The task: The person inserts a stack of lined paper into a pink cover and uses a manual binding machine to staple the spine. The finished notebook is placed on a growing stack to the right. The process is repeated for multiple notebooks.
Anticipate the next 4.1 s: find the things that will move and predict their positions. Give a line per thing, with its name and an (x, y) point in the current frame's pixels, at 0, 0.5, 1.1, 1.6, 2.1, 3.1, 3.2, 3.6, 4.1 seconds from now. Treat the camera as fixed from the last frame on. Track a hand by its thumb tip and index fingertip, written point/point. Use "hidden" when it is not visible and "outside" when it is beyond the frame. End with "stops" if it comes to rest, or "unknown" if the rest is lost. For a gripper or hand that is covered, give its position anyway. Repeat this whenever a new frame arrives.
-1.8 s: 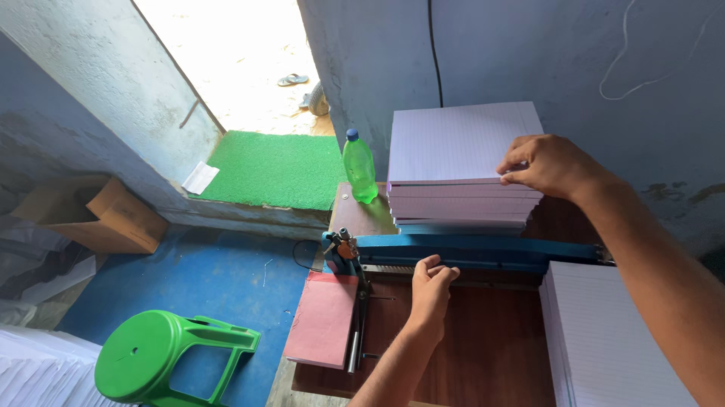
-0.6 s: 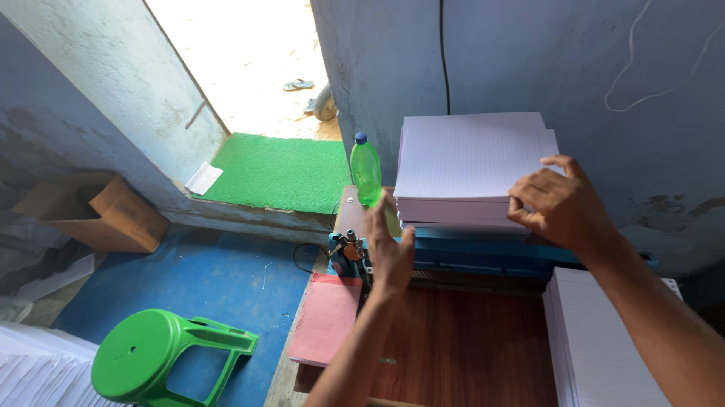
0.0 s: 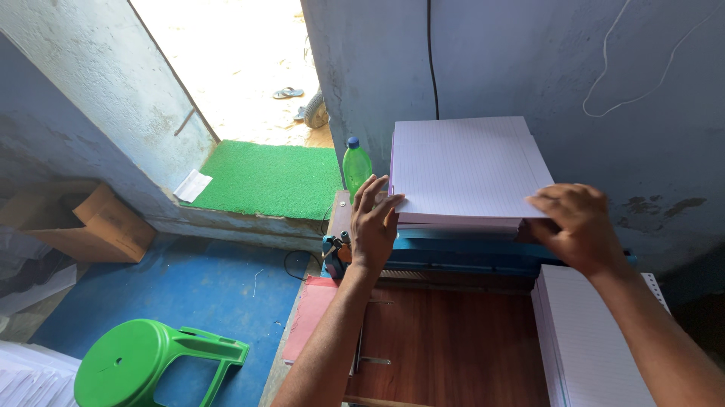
bunch of lined paper sheets: (467, 167) (482, 203) (447, 291) (441, 316) (443, 310) (442, 319) (442, 319) (443, 313) (440, 324)
left hand: (396, 208)/(401, 197) (384, 211)/(385, 204) (378, 280)/(383, 274) (376, 309)/(378, 295) (380, 302)/(385, 300) (373, 315)/(382, 308) (375, 312)/(383, 306) (376, 313)/(383, 303) (379, 339)/(387, 329)
right hand: (530, 222)/(531, 205) (579, 217)/(577, 211) (515, 297)/(513, 290) (508, 318)/(508, 297) (506, 314)/(499, 312) (540, 324)/(515, 320) (534, 320)/(517, 322) (521, 333)/(513, 326) (510, 356)/(510, 350)

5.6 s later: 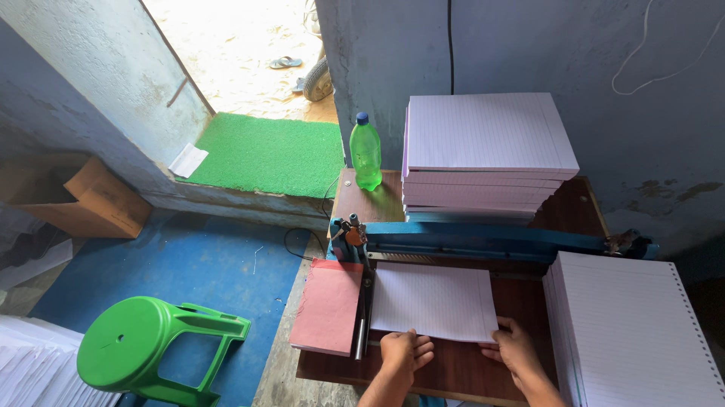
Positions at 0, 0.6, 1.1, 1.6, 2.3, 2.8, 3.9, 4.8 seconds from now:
left hand: (412, 326)/(419, 332) (408, 328)/(416, 333) (407, 325)/(413, 330) (407, 326)/(414, 328) (406, 326)/(412, 328) (406, 326)/(412, 329) (405, 325)/(411, 328) (433, 354)/(441, 333)
right hand: (494, 328)/(493, 318) (492, 317)/(493, 311) (464, 345)/(470, 319) (467, 341)/(487, 306) (466, 340)/(487, 305) (467, 341)/(488, 306) (478, 316)/(493, 301) (493, 340)/(488, 330)

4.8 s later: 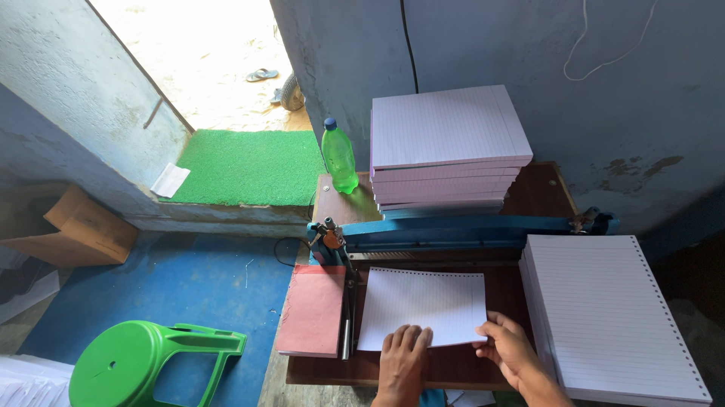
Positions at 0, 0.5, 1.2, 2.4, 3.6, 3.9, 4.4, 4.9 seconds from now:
bunch of lined paper sheets: (423, 308) (433, 284) (468, 270) (603, 317) (605, 315) (606, 314) (604, 312) (587, 295)
left hand: (422, 347)/(428, 326) (412, 303)/(418, 292) (422, 262)/(429, 257) (561, 302)/(542, 304) (568, 312)/(545, 306) (588, 315)/(531, 304) (589, 319)/(542, 292) (500, 226)/(486, 216)
right hand: (479, 327)/(474, 318) (480, 286)/(475, 282) (509, 275)/(508, 270) (634, 308)/(651, 295) (642, 283)/(654, 304) (645, 278)/(651, 321) (640, 279)/(653, 314) (566, 198)/(579, 178)

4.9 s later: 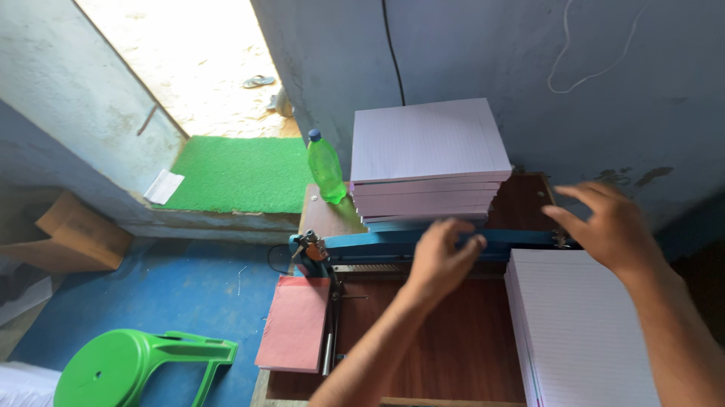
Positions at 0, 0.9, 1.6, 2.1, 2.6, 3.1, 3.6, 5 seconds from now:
bunch of lined paper sheets: (427, 140) (427, 140) (426, 137) (426, 135) (424, 135) (421, 151) (428, 172) (414, 306)
left hand: (482, 241)/(469, 229) (403, 178)/(402, 167) (412, 173)/(408, 162) (428, 165)/(426, 162) (418, 162)/(420, 161) (398, 186)/(400, 182) (347, 181)/(342, 172) (354, 296)/(350, 278)
right hand: (549, 213)/(563, 192) (465, 174)/(465, 170) (466, 171)/(467, 167) (466, 166)/(470, 161) (474, 177)/(474, 144) (499, 176)/(478, 163) (501, 174)/(498, 159) (485, 301)/(476, 279)

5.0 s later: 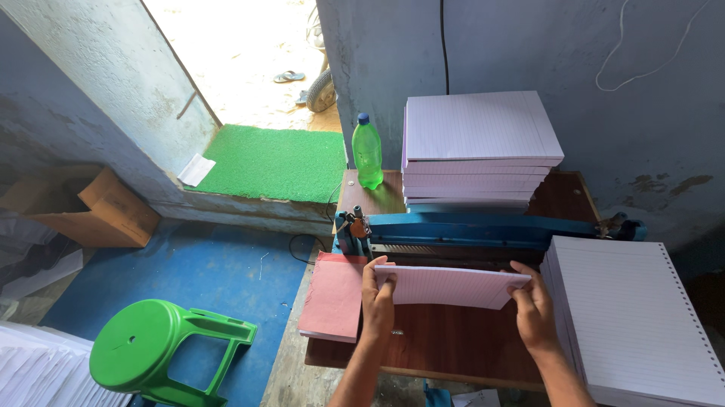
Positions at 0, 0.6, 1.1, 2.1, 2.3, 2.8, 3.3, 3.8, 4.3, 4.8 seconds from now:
bunch of lined paper sheets: (451, 286) (453, 282) (452, 283) (455, 274) (449, 293) (448, 294) (446, 293) (437, 293) stops
left hand: (391, 275)/(387, 257) (388, 276)/(392, 264) (387, 277)/(391, 273) (390, 277)/(395, 270) (390, 300)/(395, 292) (389, 312)/(398, 304) (386, 308)/(394, 299) (437, 343)/(441, 343) (420, 314)/(428, 320) (407, 314)/(416, 319)
right hand: (519, 289)/(510, 268) (518, 286)/(509, 278) (525, 286)/(520, 280) (533, 284)/(524, 281) (529, 305)/(520, 306) (513, 319)/(509, 317) (505, 316)/(506, 307) (498, 315)/(497, 308) stops

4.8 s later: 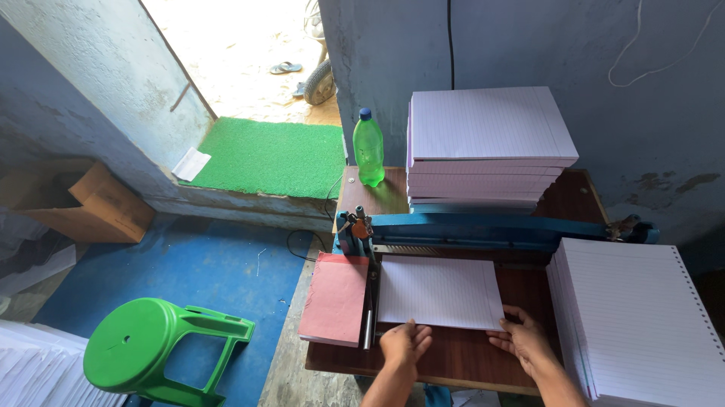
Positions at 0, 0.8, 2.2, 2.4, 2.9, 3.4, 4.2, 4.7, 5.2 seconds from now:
bunch of lined paper sheets: (439, 292) (439, 292) (440, 293) (441, 294) (439, 293) (440, 306) (460, 279) (492, 246) (569, 286)
left hand: (409, 315)/(419, 320) (406, 313)/(411, 318) (406, 316)/(413, 320) (406, 316)/(413, 320) (405, 315)/(412, 319) (452, 376)/(453, 342) (442, 290)/(447, 285) (451, 239)/(457, 232) (526, 267)/(527, 262)
right hand: (502, 317)/(499, 308) (503, 316)/(496, 307) (503, 316)/(497, 308) (502, 317)/(498, 308) (500, 317)/(497, 310) (505, 345)/(503, 338) (521, 296)/(509, 294) (542, 264)/(536, 255) (629, 287)/(618, 283)

